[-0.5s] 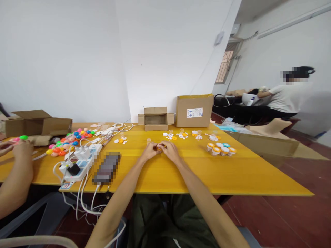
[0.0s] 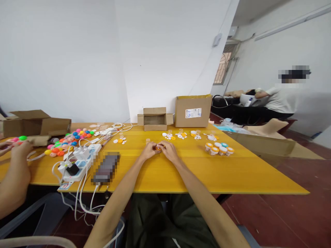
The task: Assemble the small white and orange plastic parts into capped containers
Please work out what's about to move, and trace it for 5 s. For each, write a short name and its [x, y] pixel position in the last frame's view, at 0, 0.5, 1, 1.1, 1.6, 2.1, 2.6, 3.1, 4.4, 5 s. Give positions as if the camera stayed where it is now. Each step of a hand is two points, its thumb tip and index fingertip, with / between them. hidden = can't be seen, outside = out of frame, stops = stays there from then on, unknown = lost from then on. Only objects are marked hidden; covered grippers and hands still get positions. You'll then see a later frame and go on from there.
left hand: [160, 151]/[157, 152] [161, 151]/[157, 152] [160, 151]/[157, 152] [160, 151]/[157, 152] [160, 151]/[157, 151] [160, 146]/[158, 143] stops

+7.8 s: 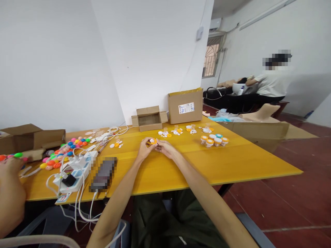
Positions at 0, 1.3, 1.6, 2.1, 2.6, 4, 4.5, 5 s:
left hand: [156, 144]/[155, 141] [157, 145]/[155, 142] [157, 145]/[156, 144] [157, 150]/[157, 150] [156, 150]/[157, 144] [147, 143]/[147, 140] [152, 140]/[151, 137] [156, 146]/[151, 136]

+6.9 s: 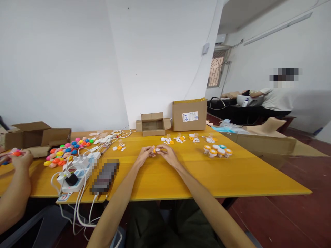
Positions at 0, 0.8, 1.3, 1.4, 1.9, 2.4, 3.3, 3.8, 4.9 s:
left hand: [155, 146]/[155, 152] [155, 146]/[156, 152] [156, 146]/[156, 152] [156, 146]/[156, 152] [156, 147]/[156, 152] [156, 146]/[156, 152] [157, 149]/[158, 150] [155, 146]/[156, 152] [159, 152]/[158, 148]
right hand: [157, 152]/[155, 150] [156, 152]/[155, 151] [156, 151]/[155, 151] [156, 150]/[155, 152] [156, 150]/[156, 153] [156, 153]/[154, 153] [157, 148]/[159, 156] [156, 152]/[155, 151] [158, 146]/[160, 156]

